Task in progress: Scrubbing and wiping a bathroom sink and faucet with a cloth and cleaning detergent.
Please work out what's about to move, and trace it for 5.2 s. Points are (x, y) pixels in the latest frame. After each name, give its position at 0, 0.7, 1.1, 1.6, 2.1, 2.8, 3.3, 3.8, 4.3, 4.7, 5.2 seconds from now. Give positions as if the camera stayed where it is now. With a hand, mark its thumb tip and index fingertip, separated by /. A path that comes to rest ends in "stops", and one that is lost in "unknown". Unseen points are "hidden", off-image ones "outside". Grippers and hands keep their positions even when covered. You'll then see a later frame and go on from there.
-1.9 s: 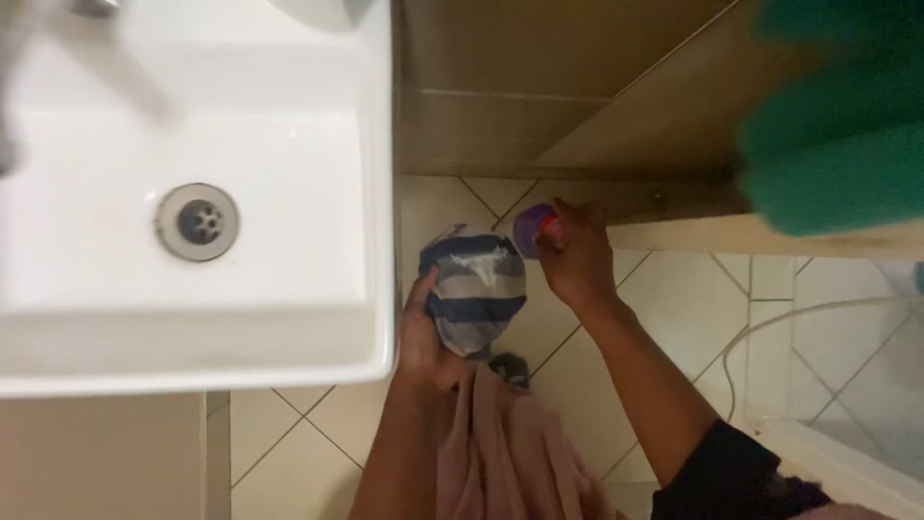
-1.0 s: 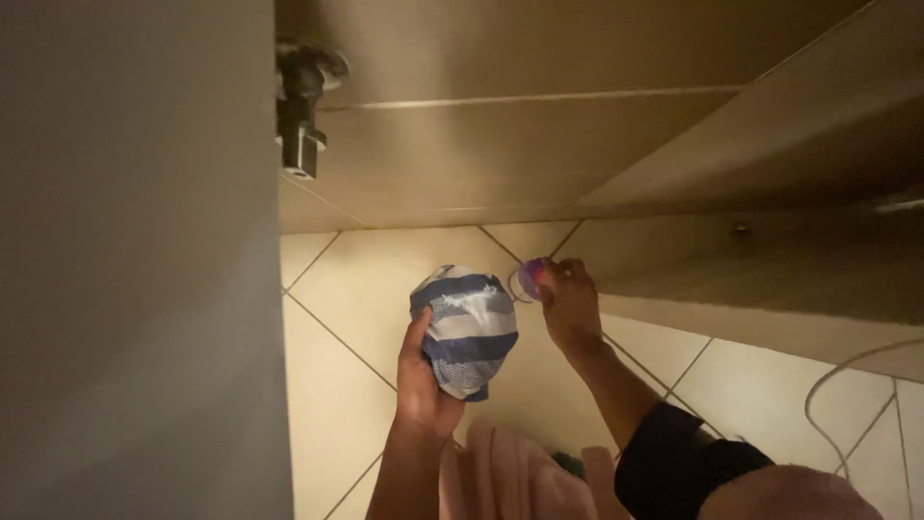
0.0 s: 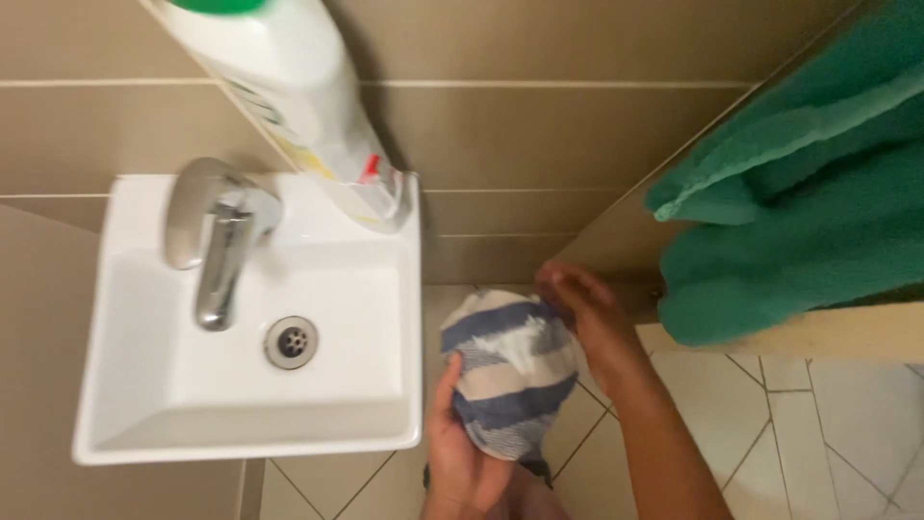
blue and white striped cloth: (508, 371) (429, 361) (514, 421) (468, 387) (473, 373) (541, 440) (249, 397) (209, 182) (196, 185) (189, 198) (276, 188)
white detergent bottle with green cap: (303, 101) (520, 118) (551, 296) (515, 333) (525, 342) (508, 342) stops
left hand: (451, 362)/(494, 335) (358, 362)/(399, 311) (466, 406)/(499, 387) (439, 374)/(457, 363) (447, 364)/(465, 354) (493, 462)/(491, 429) (155, 402)/(231, 344) (228, 204)/(211, 189) (218, 201)/(207, 197) (201, 212)/(196, 198) (262, 224)/(291, 194)
right hand: (559, 279)/(549, 269) (481, 175)/(522, 99) (534, 318)/(550, 277) (502, 348)/(518, 322) (518, 356)/(535, 335) (536, 368)/(534, 355) (425, 281)/(412, 277) (280, 256)/(309, 218) (307, 259)/(324, 215) (323, 258)/(334, 212) (331, 246)/(345, 206)

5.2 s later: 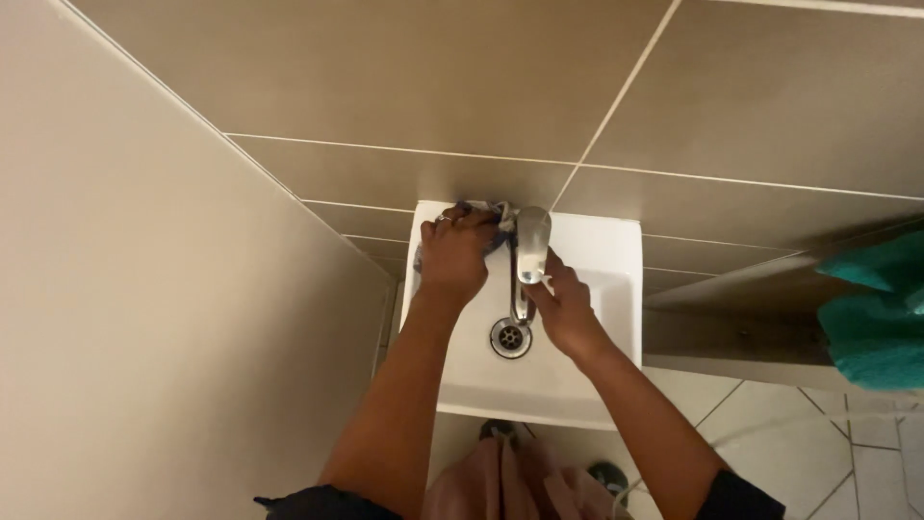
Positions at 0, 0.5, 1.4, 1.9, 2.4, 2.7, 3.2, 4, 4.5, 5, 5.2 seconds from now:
blue and white striped cloth: (484, 224) (396, 354) (412, 283) (454, 245) (443, 217) (465, 249) (555, 242) (583, 246) (585, 247) (535, 221) (562, 227)
left hand: (469, 253)/(493, 230) (395, 383)/(403, 350) (409, 302)/(413, 277) (464, 268)/(452, 238) (433, 230)/(441, 210) (472, 290)/(487, 256) (568, 278)/(558, 242) (579, 274)/(582, 235) (592, 278)/(589, 239) (557, 220)/(518, 208) (583, 247)/(558, 225)
right hand: (528, 280)/(537, 245) (517, 278)/(530, 241) (555, 301)/(543, 293) (578, 310)/(559, 303) (598, 306)/(575, 297) (598, 301)/(575, 293) (659, 284)/(636, 270) (711, 288)/(688, 273) (688, 306)/(666, 288) (690, 299)/(673, 285) (683, 297)/(665, 284)

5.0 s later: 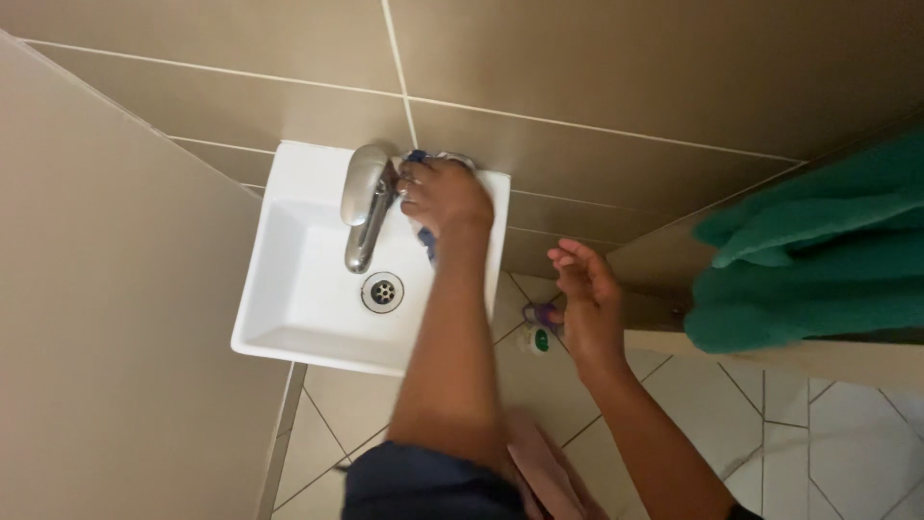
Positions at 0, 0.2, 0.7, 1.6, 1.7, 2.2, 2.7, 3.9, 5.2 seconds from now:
blue and white striped cloth: (435, 179) (462, 187) (488, 284) (475, 232) (440, 245) (319, 224) (461, 257) (337, 242) (363, 310)
left hand: (457, 179)/(418, 165) (481, 209)/(460, 185) (470, 299)/(492, 260) (483, 255)/(488, 224) (422, 242)/(428, 219) (311, 223)/(284, 218) (468, 280)/(457, 250) (343, 263)/(349, 258) (403, 277)/(384, 255)
right hand: (567, 263)/(559, 250) (560, 260)/(551, 248) (556, 255)/(547, 242) (530, 249)/(521, 236) (532, 246)/(526, 230) (544, 268)/(537, 252) (504, 262)/(498, 246) (463, 328)/(489, 244) (470, 341)/(486, 245)

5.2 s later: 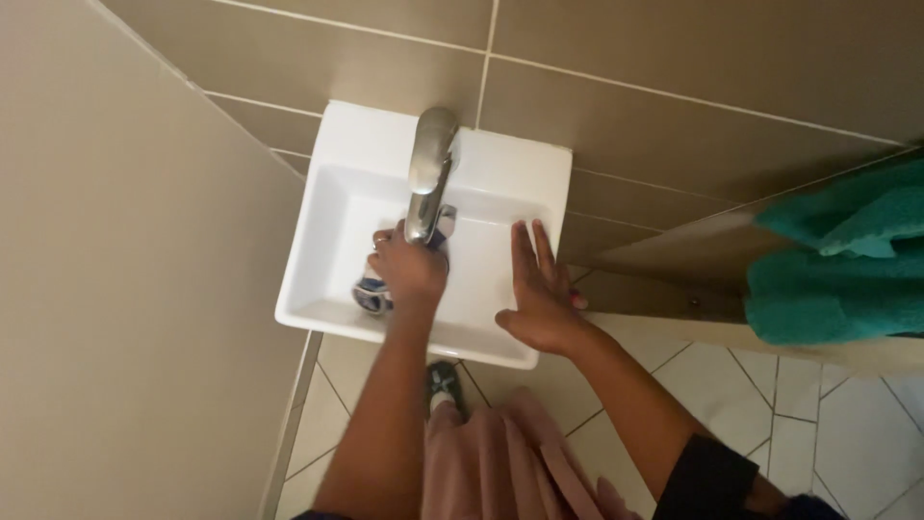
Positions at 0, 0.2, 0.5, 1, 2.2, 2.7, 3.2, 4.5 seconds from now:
blue and white striped cloth: (390, 282) (442, 268) (375, 244) (434, 250) (564, 361) (541, 354) (540, 338) (609, 404)
white detergent bottle with green cap: (556, 318) (556, 318) (556, 318) (556, 318) (556, 318) (556, 318) (578, 334) (699, 382)
left hand: (431, 250)/(412, 227) (466, 282)/(480, 269) (379, 239)/(369, 224) (451, 241)/(463, 239) (560, 325)/(571, 322) (542, 324)/(547, 323) (542, 315)/(544, 312) (662, 417)/(639, 305)
right hand: (502, 318)/(523, 220) (506, 311)/(520, 218) (507, 315)/(520, 221) (506, 317)/(521, 223) (601, 341)/(595, 341) (570, 348)/(569, 355) (552, 356)/(559, 361) (716, 253)/(705, 264)

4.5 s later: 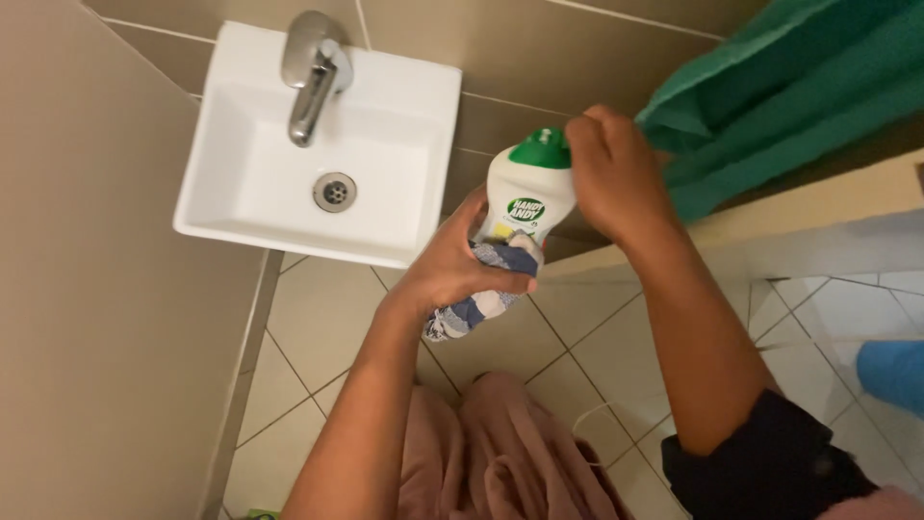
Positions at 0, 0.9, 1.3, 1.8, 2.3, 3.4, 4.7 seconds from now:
blue and white striped cloth: (484, 286) (360, 275) (349, 272) (361, 267) (372, 284) (482, 282) (493, 281)
white detergent bottle with green cap: (525, 209) (391, 221) (375, 217) (378, 210) (385, 225) (521, 269) (521, 276)
left hand: (530, 290)/(515, 188) (320, 210)/(351, 203) (308, 205)/(341, 199) (323, 211)/(357, 204) (379, 236)/(383, 214) (480, 244)/(478, 249) (486, 239)/(489, 242)
right hand: (579, 122)/(577, 144) (338, 197)/(384, 178) (345, 186)/(370, 190) (360, 215)/(367, 178) (400, 237)/(399, 190) (509, 282)/(526, 252) (532, 280)/(538, 245)

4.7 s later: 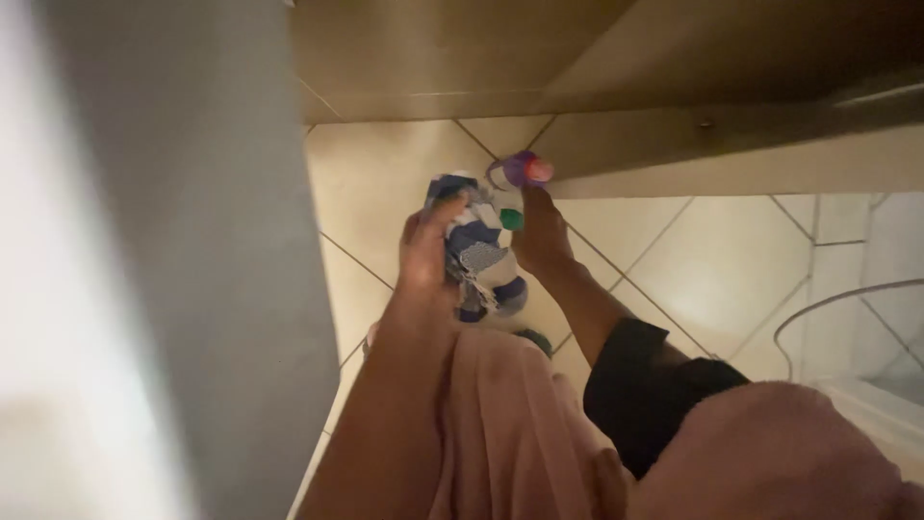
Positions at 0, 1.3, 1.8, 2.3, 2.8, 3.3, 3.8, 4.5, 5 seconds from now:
blue and white striped cloth: (476, 248) (134, 255) (181, 219) (181, 185) (180, 149) (197, 141) (214, 154) (214, 200) (219, 211)
left hand: (456, 197)/(461, 196) (103, 200)/(105, 184) (179, 194)/(190, 165) (191, 206)/(176, 170) (193, 177)/(181, 140) (216, 170)/(200, 137) (231, 164)/(223, 145) (204, 199)/(198, 180) (193, 193)/(195, 177)
right hand: (523, 219)/(523, 175) (346, 148)/(378, 81) (353, 155)/(390, 81) (357, 159)/(400, 92) (353, 159)/(395, 87) (357, 161)/(397, 87) (355, 163)/(395, 90) (355, 169)/(397, 95) (351, 168)/(387, 95)

